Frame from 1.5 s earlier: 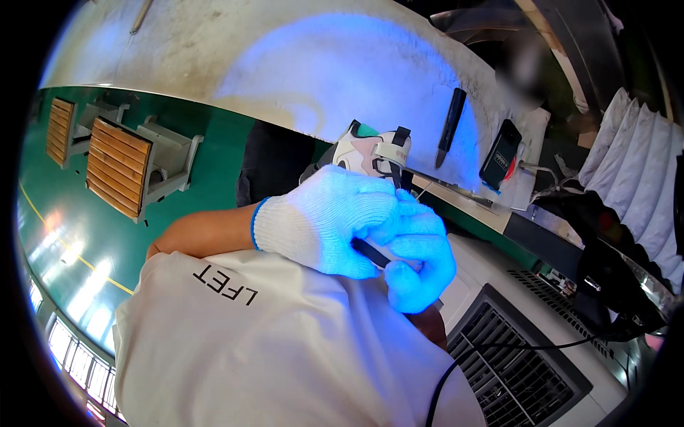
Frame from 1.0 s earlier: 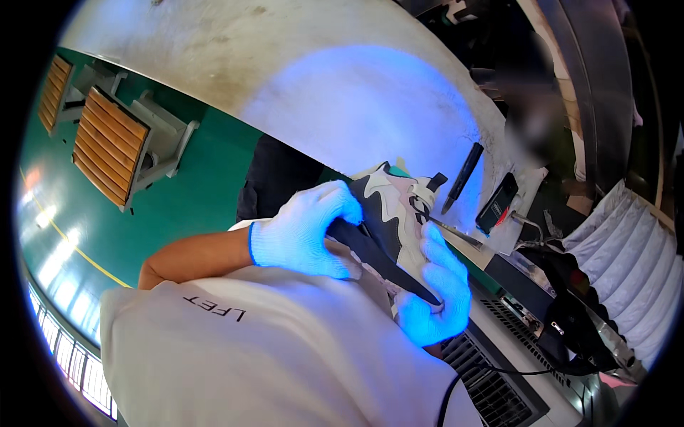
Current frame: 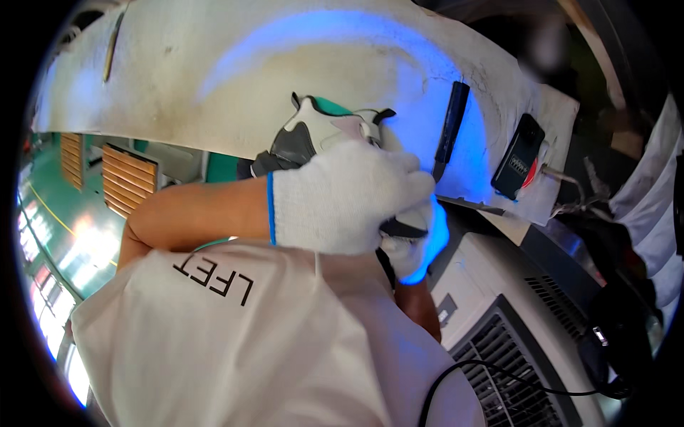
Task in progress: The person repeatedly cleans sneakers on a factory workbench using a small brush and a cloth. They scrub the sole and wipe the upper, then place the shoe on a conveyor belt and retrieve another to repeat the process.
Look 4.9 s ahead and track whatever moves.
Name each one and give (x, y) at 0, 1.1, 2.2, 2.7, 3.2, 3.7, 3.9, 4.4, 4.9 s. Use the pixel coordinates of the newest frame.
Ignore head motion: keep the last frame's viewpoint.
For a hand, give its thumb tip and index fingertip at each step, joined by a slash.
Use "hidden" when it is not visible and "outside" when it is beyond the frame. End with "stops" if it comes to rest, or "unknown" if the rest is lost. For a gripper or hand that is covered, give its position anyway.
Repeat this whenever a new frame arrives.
gray, white and pink sneaker: (337, 149) (321, 143) (328, 145) (330, 137) (319, 140) (380, 116) (406, 146) (408, 169) (405, 119)
left hand: (381, 231)/(401, 200) (303, 188)/(290, 157) (318, 190)/(320, 160) (334, 192)/(340, 146) (254, 126)/(264, 82) (338, 190)/(369, 89) (372, 196)/(400, 92) (368, 208)/(412, 112) (407, 174)/(353, 77)
right hand: (372, 224)/(396, 203) (345, 192)/(362, 139) (339, 192)/(370, 173) (343, 166)/(361, 116) (397, 118)/(404, 101) (436, 74)/(398, 57) (500, 146)/(461, 72) (424, 198)/(424, 99) (426, 169)/(486, 140)

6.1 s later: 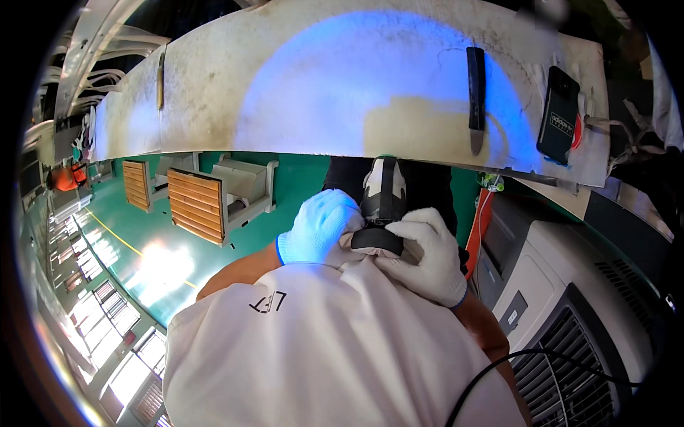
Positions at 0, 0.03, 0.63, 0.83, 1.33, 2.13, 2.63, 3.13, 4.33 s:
gray, white and pink sneaker: (379, 210) (378, 210) (378, 208) (384, 208) (391, 202) (405, 219) (402, 225) (359, 202) (300, 154)
black-handled scraper knife: (477, 98) (477, 98) (477, 98) (477, 98) (477, 98) (477, 98) (477, 98) (477, 98) (379, 95)
left hand: (366, 241)/(358, 226) (364, 239)/(356, 225) (364, 227)/(348, 222) (375, 241)/(354, 219) (386, 235)/(389, 161) (415, 257)/(383, 219) (410, 275)/(379, 242) (376, 226)/(322, 185) (324, 207)/(277, 110)
right hand: (378, 258)/(390, 229) (378, 256)/(391, 228) (369, 253)/(387, 225) (375, 250)/(396, 223) (388, 237)/(420, 168) (382, 289)/(439, 163) (380, 290)/(430, 191) (351, 255)/(388, 173) (388, 32)/(353, 87)

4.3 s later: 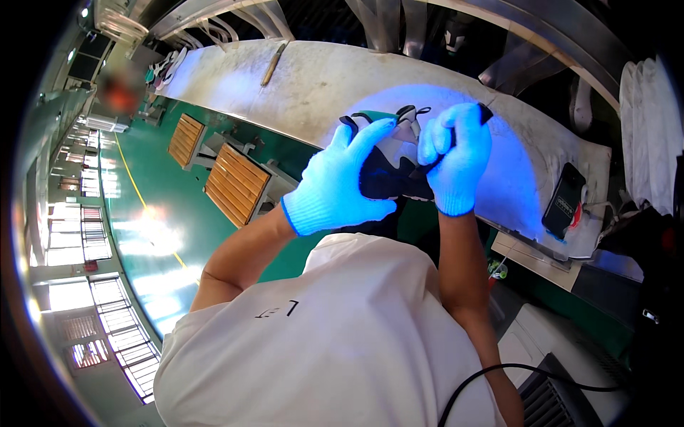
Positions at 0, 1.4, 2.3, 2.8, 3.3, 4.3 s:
gray, white and pink sneaker: (390, 158) (366, 171) (372, 162) (375, 158) (410, 151) (434, 161)
black-handled scraper knife: (453, 140) (405, 151) (425, 140) (427, 132) (509, 188) (490, 150)
left hand: (387, 203)/(389, 123) (383, 210)/(375, 151) (376, 202)/(365, 140) (377, 199)/(371, 140) (390, 168)/(411, 122) (400, 191)/(425, 113)
right hand: (474, 104)/(444, 127) (444, 92)/(428, 124) (446, 91)/(428, 114) (423, 87)/(418, 101) (515, 152)/(512, 164) (460, 141)/(465, 138)

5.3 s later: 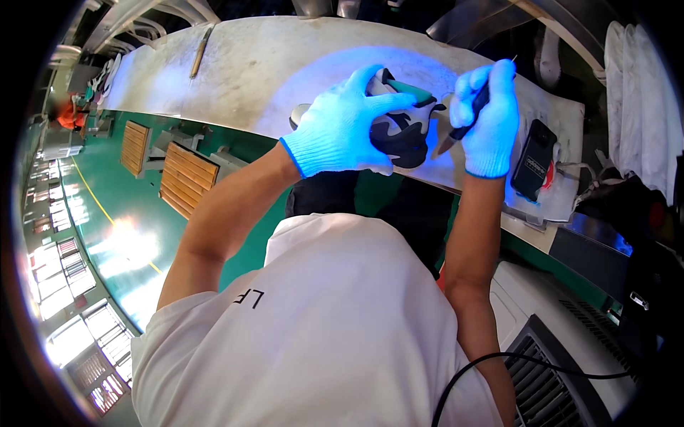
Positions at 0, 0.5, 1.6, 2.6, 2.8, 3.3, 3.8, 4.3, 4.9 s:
gray, white and pink sneaker: (383, 123) (382, 126) (376, 140) (370, 148) (362, 160) (354, 175) (366, 148) (384, 99) (385, 98)
black-handled scraper knife: (473, 111) (442, 145) (433, 148) (430, 167) (449, 150) (421, 149) (445, 114) (442, 163) (432, 169)
left hand: (384, 164)/(413, 98) (381, 169)/(410, 111) (373, 180)/(399, 121) (382, 178)/(381, 116) (371, 182)/(369, 148) (357, 196)/(346, 164) (370, 176)/(370, 116) (360, 124)/(365, 69) (361, 124)/(363, 72)
right hand: (494, 64)/(466, 76) (405, 139)/(421, 122) (404, 163)/(406, 138) (427, 132)/(414, 137) (446, 110)/(433, 121) (401, 116)/(395, 136) (440, 72)/(429, 88) (416, 147)/(428, 142) (411, 165)/(429, 160)

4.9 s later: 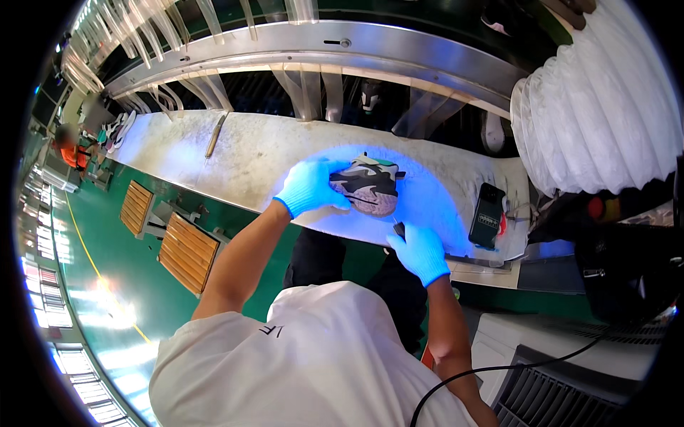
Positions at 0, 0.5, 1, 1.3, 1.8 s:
gray, white and pink sneaker: (363, 185) (355, 181) hidden outside hidden
black-handled scraper knife: (404, 238) (450, 193) (448, 194) (452, 201) (443, 197)
left hand: (346, 206)/(346, 165) (335, 191)/(334, 169) unknown
right hand: (387, 237)/(402, 232) (442, 183)/(465, 173) (437, 186)/(460, 173) (438, 199)/(451, 192) (406, 208)/(413, 201)

